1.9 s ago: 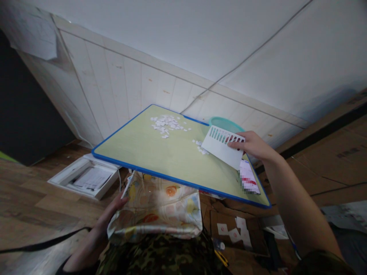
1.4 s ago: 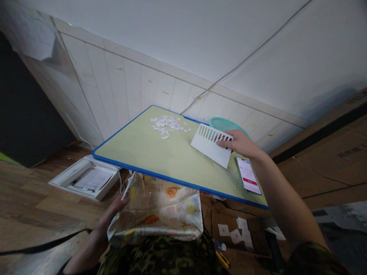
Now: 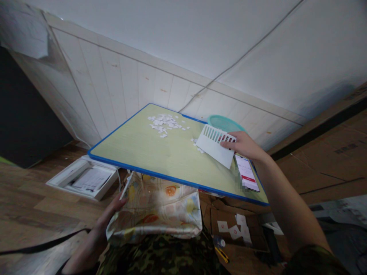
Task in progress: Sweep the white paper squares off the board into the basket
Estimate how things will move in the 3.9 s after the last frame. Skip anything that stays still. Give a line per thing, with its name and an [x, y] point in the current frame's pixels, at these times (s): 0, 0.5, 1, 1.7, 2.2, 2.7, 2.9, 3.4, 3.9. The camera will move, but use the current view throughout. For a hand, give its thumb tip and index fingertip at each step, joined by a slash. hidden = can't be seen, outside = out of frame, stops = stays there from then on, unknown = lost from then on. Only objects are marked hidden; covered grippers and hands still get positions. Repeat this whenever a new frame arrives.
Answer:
white slotted plastic divider: [216, 146] [213, 153] [214, 157] [216, 162] [221, 165] [214, 167] [216, 165] [214, 168] [216, 163]
patterned fabric basket: [157, 208] [157, 208] [159, 208] [162, 208] [168, 209] stops
right hand: [223, 145]/[221, 144] [221, 153]/[218, 150] [223, 156]/[220, 155] [227, 165]/[231, 164] [225, 175]/[223, 174] [222, 176]/[220, 177] stops

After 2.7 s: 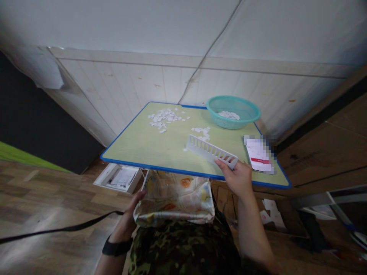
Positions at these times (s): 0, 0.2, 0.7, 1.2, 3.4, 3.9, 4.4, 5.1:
white slotted plastic divider: [211, 154] [212, 151] [210, 154] [212, 150] [210, 150] [213, 149] [219, 156] [219, 136]
left hand: [149, 190]/[154, 181] [149, 191]/[154, 183] [148, 192]/[153, 188] stops
right hand: [219, 162]/[218, 163] [219, 162]/[220, 162] [218, 163]/[218, 164] [218, 162]/[219, 163] [216, 162]/[217, 163] [219, 160]/[220, 159] [225, 166]/[227, 167] [224, 145]/[225, 142]

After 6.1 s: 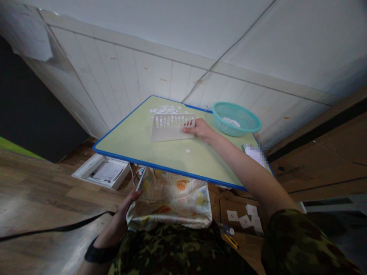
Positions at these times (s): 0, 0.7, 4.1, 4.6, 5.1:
white slotted plastic divider: [173, 128] [173, 129] [218, 135] [193, 143] [188, 135]
patterned fabric basket: [170, 199] [170, 199] hidden [164, 197] [161, 196]
right hand: [185, 131]/[183, 127] [185, 132]/[183, 128] [223, 143]/[225, 142] [200, 153]/[201, 159] [195, 143]/[196, 142]

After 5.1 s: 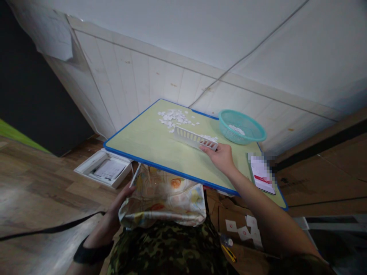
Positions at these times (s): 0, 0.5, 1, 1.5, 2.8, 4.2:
white slotted plastic divider: [196, 140] [199, 142] [207, 149] [199, 156] [200, 156] [210, 168]
right hand: [202, 148]/[202, 147] [205, 150]/[206, 148] [213, 156]/[214, 156] [206, 162]/[206, 159] [206, 164]/[205, 162] [217, 174]/[217, 174]

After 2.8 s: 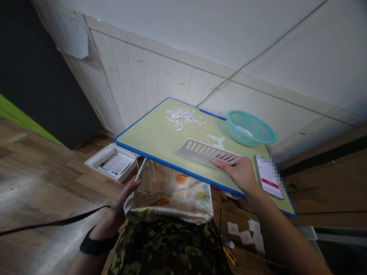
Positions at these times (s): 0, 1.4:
white slotted plastic divider: [208, 155] [217, 167]
right hand: [214, 163]/[213, 161] [224, 174]/[224, 174]

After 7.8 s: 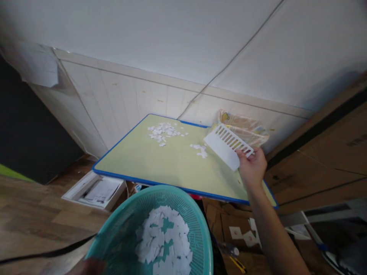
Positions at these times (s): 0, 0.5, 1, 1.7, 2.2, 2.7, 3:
white slotted plastic divider: [228, 147] [214, 155] [216, 161] [214, 169] [214, 173] [213, 176] [211, 179]
round teal plastic basket: hidden hidden [149, 238] [177, 221] [183, 215] [176, 217] [175, 219]
small bunch of white paper squares: [202, 154] [202, 154] [195, 159] [185, 170] [184, 177] [182, 183] hidden
right hand: [238, 150]/[245, 150] [222, 165]/[220, 163] [226, 168]/[225, 166] [225, 176]/[226, 175] [225, 177]/[225, 177] [223, 180]/[224, 179] [224, 183]/[223, 180]

